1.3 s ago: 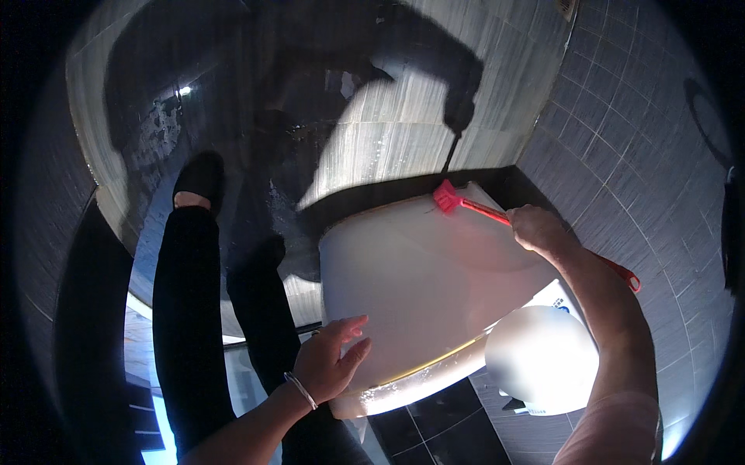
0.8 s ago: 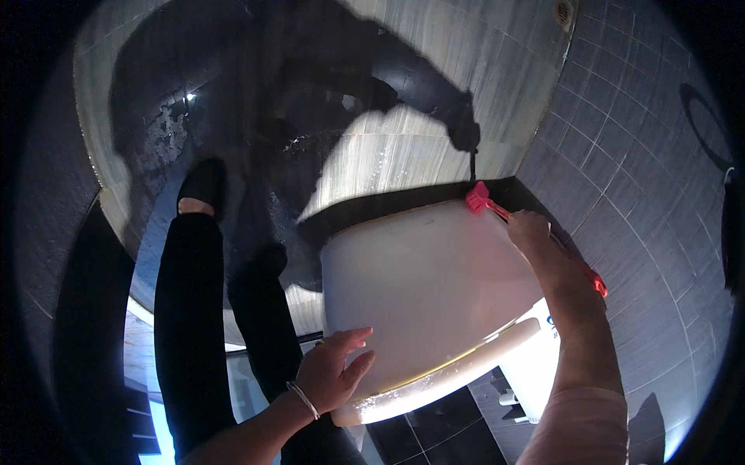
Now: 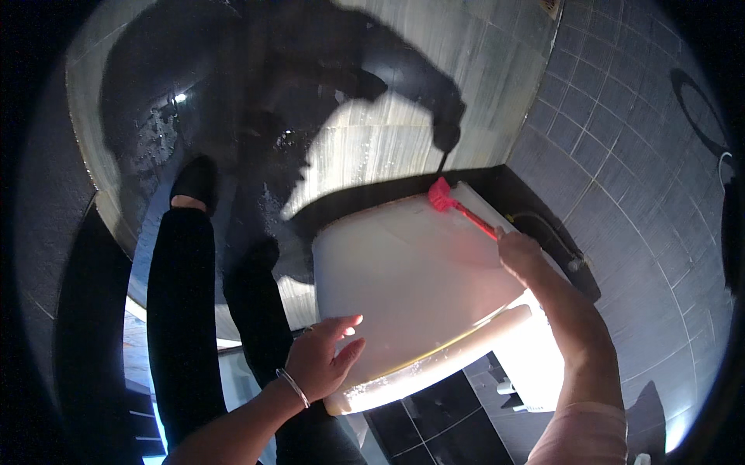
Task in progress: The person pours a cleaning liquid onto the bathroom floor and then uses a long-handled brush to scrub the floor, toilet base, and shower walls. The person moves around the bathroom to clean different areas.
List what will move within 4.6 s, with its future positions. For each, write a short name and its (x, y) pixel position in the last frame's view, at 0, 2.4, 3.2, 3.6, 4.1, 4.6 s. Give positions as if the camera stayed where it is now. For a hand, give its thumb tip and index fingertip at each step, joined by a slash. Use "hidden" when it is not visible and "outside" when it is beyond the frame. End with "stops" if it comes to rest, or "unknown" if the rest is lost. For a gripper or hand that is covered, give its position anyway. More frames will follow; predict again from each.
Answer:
long-handled scrub brush with pink head and red handle: (484, 227) (325, 275) (343, 251) (350, 246) (392, 229) (376, 242)
left hand: (364, 340)/(356, 317) (319, 321)/(305, 310) (316, 272)/(291, 334) (340, 252)/(309, 309) (378, 240)/(356, 286) (360, 255)/(334, 309)
right hand: (503, 243)/(502, 230) (322, 249)/(341, 238) (351, 220)/(351, 224) (359, 215)/(357, 222) (398, 204)/(398, 208) (380, 217)/(379, 223)

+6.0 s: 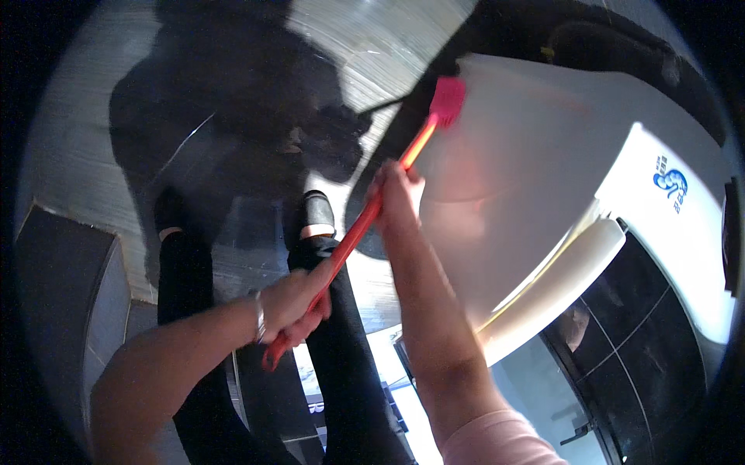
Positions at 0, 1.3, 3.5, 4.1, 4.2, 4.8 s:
long-handled scrub brush with pink head and red handle: (365, 221) (343, 323) (406, 213) (441, 194) (510, 176) (555, 44)
left hand: (325, 260)/(322, 314) (313, 366)/(319, 405) (370, 277)/(381, 263) (421, 258)/(437, 251) (455, 300)/(467, 273) (339, 339)/(357, 321)
right hand: (386, 163)/(384, 172) (354, 270)/(355, 277) (429, 150)/(444, 126) (443, 149)/(458, 109) (487, 129)/(484, 90) (494, 71)/(502, 71)

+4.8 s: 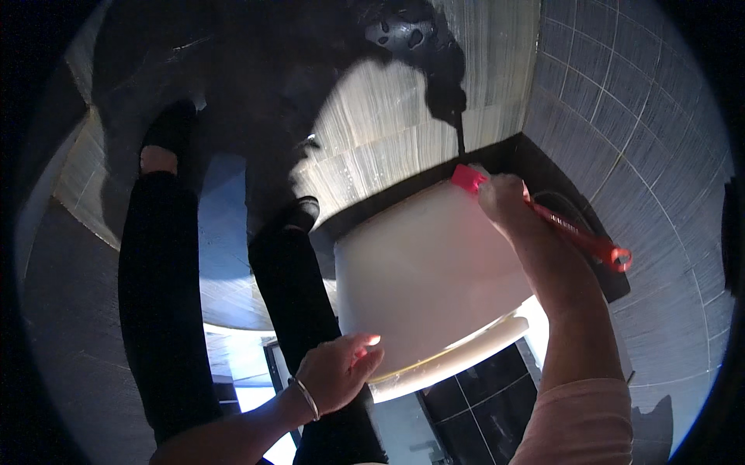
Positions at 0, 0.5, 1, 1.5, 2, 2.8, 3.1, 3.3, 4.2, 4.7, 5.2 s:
long-handled scrub brush with pink head and red handle: (540, 210) (566, 230) (473, 301) (426, 253) (441, 234) (290, 307) (303, 284) (258, 336) (309, 290) (281, 325) (259, 355)
left hand: (379, 351)/(372, 338) (364, 343)/(361, 334) (447, 368)/(437, 334) (427, 294)/(428, 289) (442, 264)/(437, 264) (267, 362)/(260, 349) (269, 331)/(265, 324) (242, 386)/(237, 374) (279, 343)/(275, 350) (259, 372)/(256, 366) (247, 397)/(241, 390)
right hand: (495, 202)/(498, 202) (512, 203)/(511, 205) (484, 256)/(503, 239) (439, 207)/(453, 193) (454, 192)/(467, 180) (301, 265)/(334, 257) (323, 250)/(349, 243) (267, 301)/(287, 290) (318, 258)/(347, 244) (296, 290)/(324, 272) (267, 322)/(287, 306)

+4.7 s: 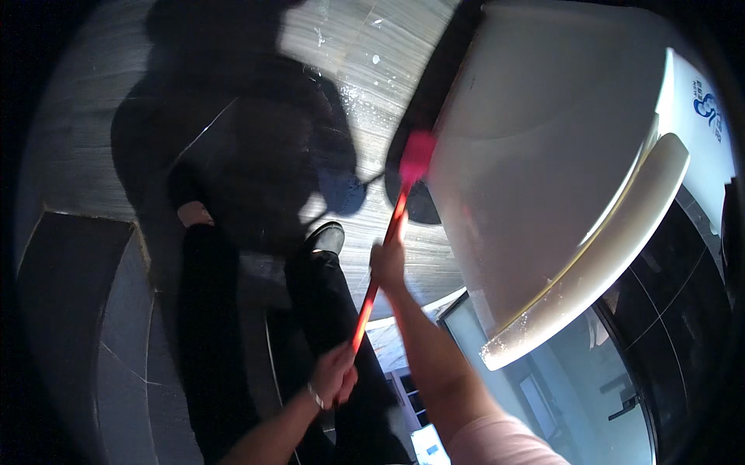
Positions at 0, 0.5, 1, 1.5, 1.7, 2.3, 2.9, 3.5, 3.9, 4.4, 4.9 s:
long-handled scrub brush with pink head and red handle: (374, 288) (371, 330) (303, 223) (332, 237) (339, 190) outside outside outside outside hidden hidden
left hand: (353, 350)/(358, 343) (351, 380)/(353, 374) (256, 305)/(258, 286) (284, 306)/(294, 293) (294, 279)/(307, 263) outside/(318, 6) unknown
right hand: (384, 244)/(408, 209) (378, 291)/(398, 265) (336, 165)/(369, 142) (354, 188)/(385, 175) (356, 145)/(370, 138) outside outside outside outside unknown

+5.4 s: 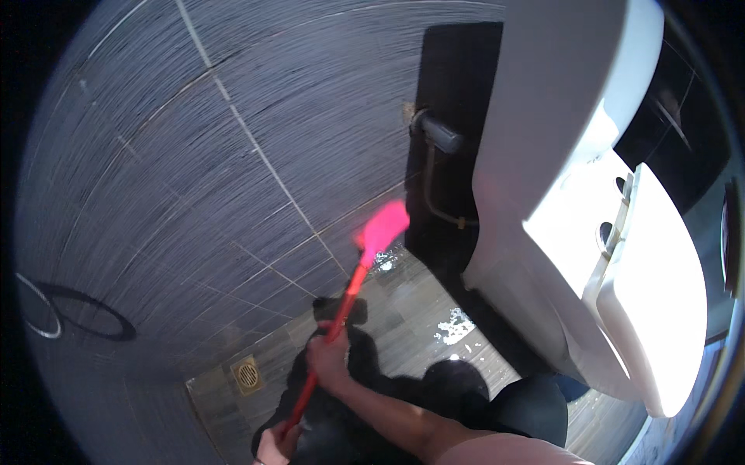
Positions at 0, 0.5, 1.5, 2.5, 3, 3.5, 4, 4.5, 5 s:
long-handled scrub brush with pink head and red handle: (339, 323) (326, 335) (290, 272) (325, 235) (297, 140) (146, 217) (131, 227) (118, 287) (132, 292)
left hand: (298, 430)/(298, 436) (330, 429)/(327, 423) (295, 246)/(315, 273) (350, 215)/(360, 241) (329, 117)/(340, 157) (154, 182)/(174, 221) (136, 192)/(152, 229) (120, 253)/(139, 284) (132, 260)/(149, 288)
right hand: (312, 339)/(317, 324) (327, 368)/(322, 356) (399, 304)/(373, 286) (423, 306)/(406, 279) (405, 272)/(390, 230) (303, 309)/(260, 264) (275, 314)/(229, 271) (237, 342)/(191, 312) (248, 344)/(201, 316)

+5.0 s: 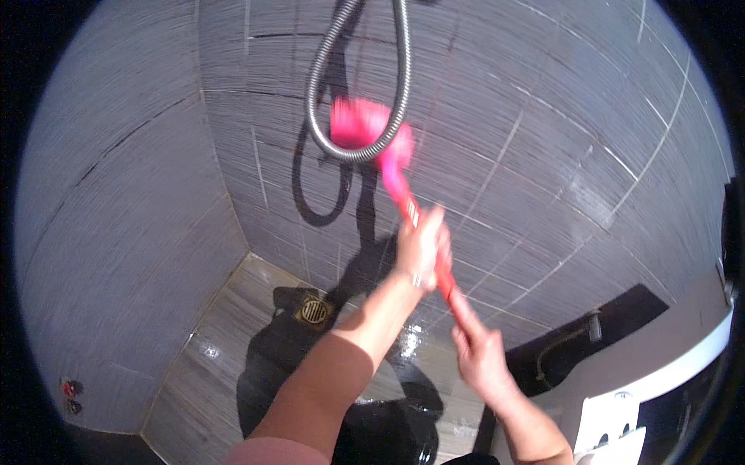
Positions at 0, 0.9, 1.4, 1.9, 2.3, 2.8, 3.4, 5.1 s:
long-handled scrub brush with pink head and red handle: (411, 215) (324, 249) (301, 264) (375, 285) (325, 335) (290, 315) (262, 313) (376, 355)
left hand: (438, 204)/(431, 234) (318, 163)/(306, 193) (295, 195)/(288, 218) (393, 272)/(386, 294) (330, 302)/(330, 309) (280, 268)/(278, 276) (244, 252)/(255, 262) (363, 333)/(359, 330)
right hand: (455, 333)/(457, 294) (362, 371)/(378, 319) (340, 364)/(340, 313) (424, 429)/(431, 387) (347, 415)/(350, 373) (311, 375)/(308, 336) (273, 358)/(275, 331) (424, 404)/(413, 385)

